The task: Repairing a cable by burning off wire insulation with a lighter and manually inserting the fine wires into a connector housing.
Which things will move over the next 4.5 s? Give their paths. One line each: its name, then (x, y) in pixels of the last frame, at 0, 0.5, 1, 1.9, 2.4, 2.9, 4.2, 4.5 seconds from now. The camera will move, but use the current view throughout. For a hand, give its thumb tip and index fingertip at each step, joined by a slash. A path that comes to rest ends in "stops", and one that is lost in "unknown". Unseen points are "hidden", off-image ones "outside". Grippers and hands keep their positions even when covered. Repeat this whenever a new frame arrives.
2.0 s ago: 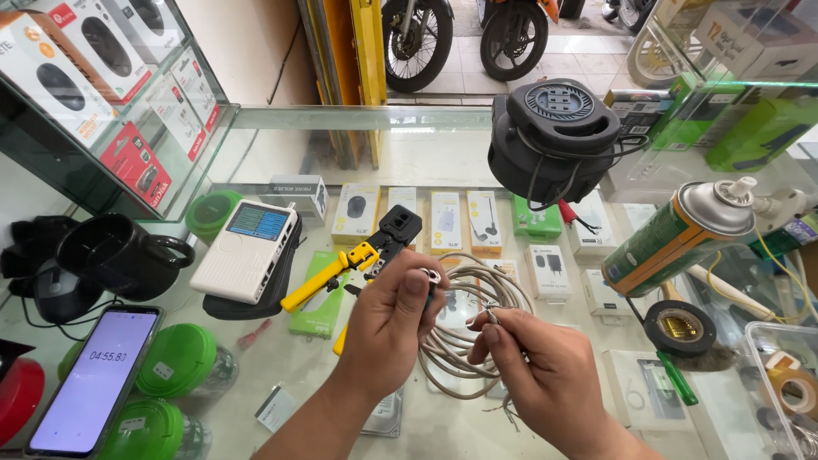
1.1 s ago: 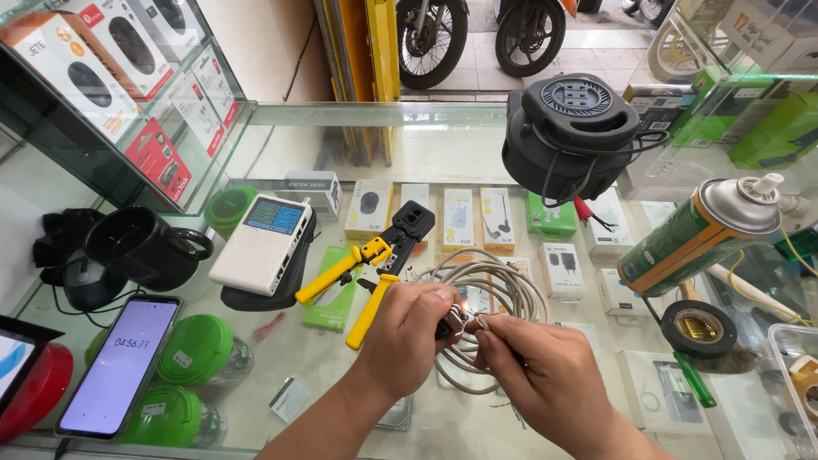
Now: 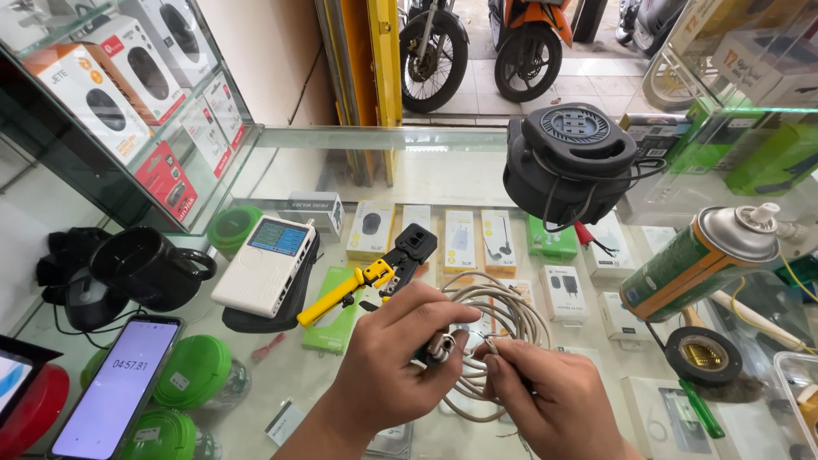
dark teal lighter with metal top: (435, 349) (449, 366) (394, 306) (422, 343) (399, 315) (461, 315) (447, 342) (445, 342)
left hand: (461, 332)/(472, 316) (467, 340)/(473, 334) (426, 297)/(425, 272) (454, 333)/(459, 333) (428, 309)/(422, 324) (472, 324)/(483, 316) (436, 318)/(458, 335) (434, 318)/(455, 324)
right hand: (497, 366)/(483, 355) (489, 369)/(486, 374) (513, 358)/(493, 361) (490, 365)/(486, 342) (503, 354)/(494, 335) (513, 332)/(496, 321) (490, 357)/(475, 343) (490, 358)/(475, 337)

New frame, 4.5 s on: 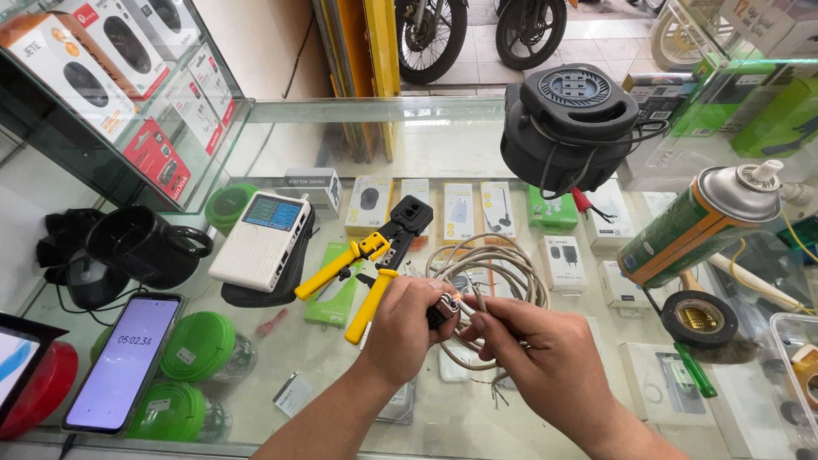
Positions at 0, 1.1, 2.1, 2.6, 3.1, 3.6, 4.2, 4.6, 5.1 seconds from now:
dark teal lighter with metal top: (441, 310) (444, 309) (412, 312) (350, 261) (324, 268) (416, 319) (334, 265) (414, 296) (426, 308)
coiled gray network cable: (488, 296) (487, 296) (500, 293) (503, 299) (505, 298) (499, 298) stops
left hand: (429, 287)/(450, 292) (434, 285)/(451, 289) (449, 290)/(466, 268) (372, 237)/(383, 233) (360, 235)/(366, 236) (454, 291)/(462, 275) (355, 245)/(369, 247) (450, 277)/(449, 276) (461, 287)/(458, 297)
right hand: (484, 323)/(469, 304) (483, 324)/(469, 303) (488, 320)/(482, 319) (499, 315)/(489, 312) (506, 311)/(503, 311) (487, 324)/(488, 327) (495, 311)/(488, 312) (508, 304)/(490, 311) (489, 321)/(483, 323)

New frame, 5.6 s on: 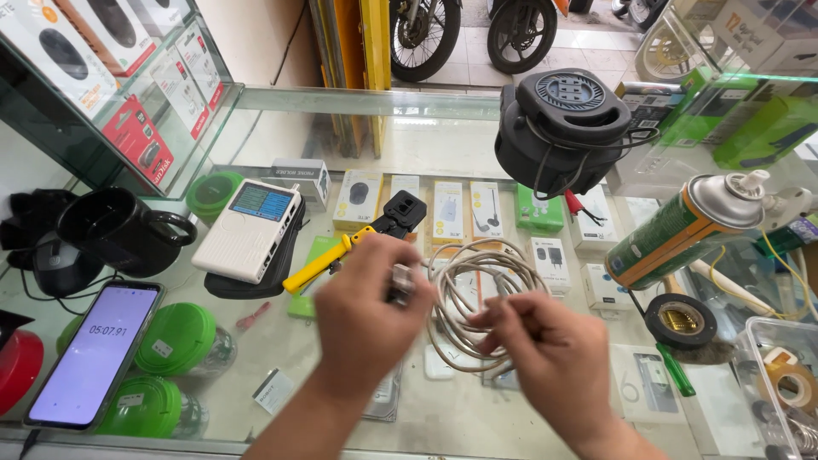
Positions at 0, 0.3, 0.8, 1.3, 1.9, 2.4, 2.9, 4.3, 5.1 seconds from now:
dark teal lighter with metal top: (400, 285) (410, 295) (435, 316) (438, 283) (440, 315) (441, 309) (440, 308) (422, 296) (388, 259)
left hand: (414, 271)/(414, 264) (443, 270)/(437, 289) (471, 289)/(471, 284) (463, 286)/(474, 238) (446, 289)/(446, 330) (430, 287)/(456, 296) (427, 285)/(452, 285) (444, 295)/(447, 295) (419, 247)/(403, 276)
right hand: (496, 308)/(489, 316) (497, 304)/(491, 312) (485, 313)/(485, 323) (506, 305)/(489, 291) (490, 320)/(469, 311) (486, 320)/(468, 321) (485, 321)/(467, 321) (475, 323)/(477, 310) (523, 288)/(511, 286)

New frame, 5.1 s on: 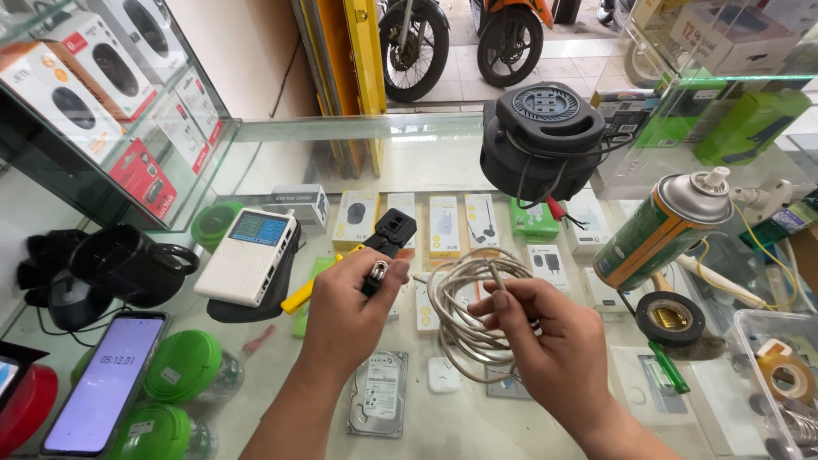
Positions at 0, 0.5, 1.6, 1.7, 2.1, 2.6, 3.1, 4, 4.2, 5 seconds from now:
dark teal lighter with metal top: (374, 277) (390, 271) (401, 282) (409, 287) (423, 286) (448, 295) (441, 318) (434, 308) stops
coiled gray network cable: (479, 313) (474, 321) (477, 310) (469, 308) (473, 319) (464, 319) (451, 312) (455, 316) (453, 316) (457, 311)
left hand: (402, 264)/(390, 292) (414, 267)/(415, 273) (430, 274)/(434, 275) (436, 274)/(446, 272) (455, 283)/(467, 289) (492, 292)/(487, 284) (478, 304)/(477, 305) (478, 307)/(485, 304) (476, 307)/(482, 307) (479, 305)/(478, 303)
right hand: (500, 297)/(491, 296) (482, 354)/(481, 341) (516, 266)/(510, 280) (514, 261)/(516, 288) (513, 281)/(496, 293) (512, 293)/(492, 302) (509, 311)/(492, 319) (503, 311)/(500, 313) (497, 316)/(497, 314) (489, 313)/(489, 308)

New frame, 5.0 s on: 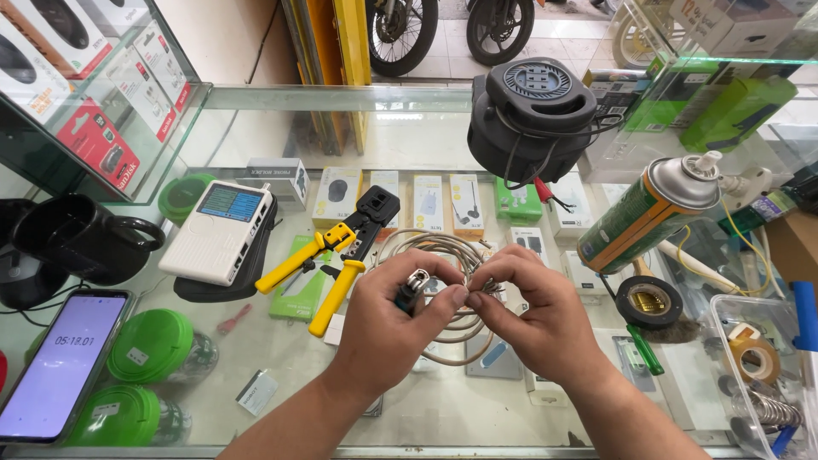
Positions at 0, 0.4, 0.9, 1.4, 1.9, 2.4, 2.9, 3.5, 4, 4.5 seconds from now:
dark teal lighter with metal top: (410, 289) (425, 290) (404, 280) (429, 295) (420, 284) (421, 301) stops
left hand: (460, 288)/(459, 286) (454, 287)/(455, 285) (431, 292)/(424, 256) (434, 265)/(434, 312) (419, 253)/(437, 303) (422, 279)/(435, 316) (425, 283)/(422, 322) (417, 277)/(439, 291) (413, 278)/(435, 285) (413, 279)/(430, 298)
right hand: (470, 296)/(470, 291) (468, 295)/(468, 297) (486, 284)/(481, 279) (466, 306)/(466, 276) (470, 293)/(472, 294) (465, 287)/(454, 297) (460, 299)/(465, 323) (456, 301)/(453, 322) stops

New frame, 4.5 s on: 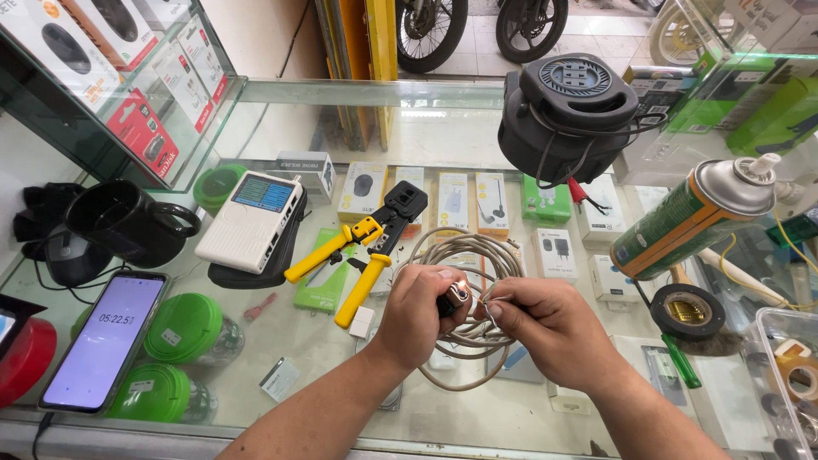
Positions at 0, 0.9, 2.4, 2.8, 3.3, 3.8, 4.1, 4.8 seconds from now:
dark teal lighter with metal top: (451, 299) (448, 288) (426, 307) (457, 329) (358, 246) (383, 259) (413, 264) (450, 320)
left hand: (443, 278)/(459, 298) (437, 261)/(463, 286) (456, 305)/(436, 299) (462, 332)/(460, 316) (383, 232)/(372, 241) (397, 264)/(407, 266) (439, 260)/(451, 258) (489, 351)/(488, 343)
right hand: (489, 304)/(486, 323) (491, 301)/(487, 321) (503, 313)/(495, 319) (495, 319)/(489, 322) (510, 316)/(499, 320) (505, 310)/(489, 308) (506, 308)/(500, 302) (491, 347)/(480, 348)

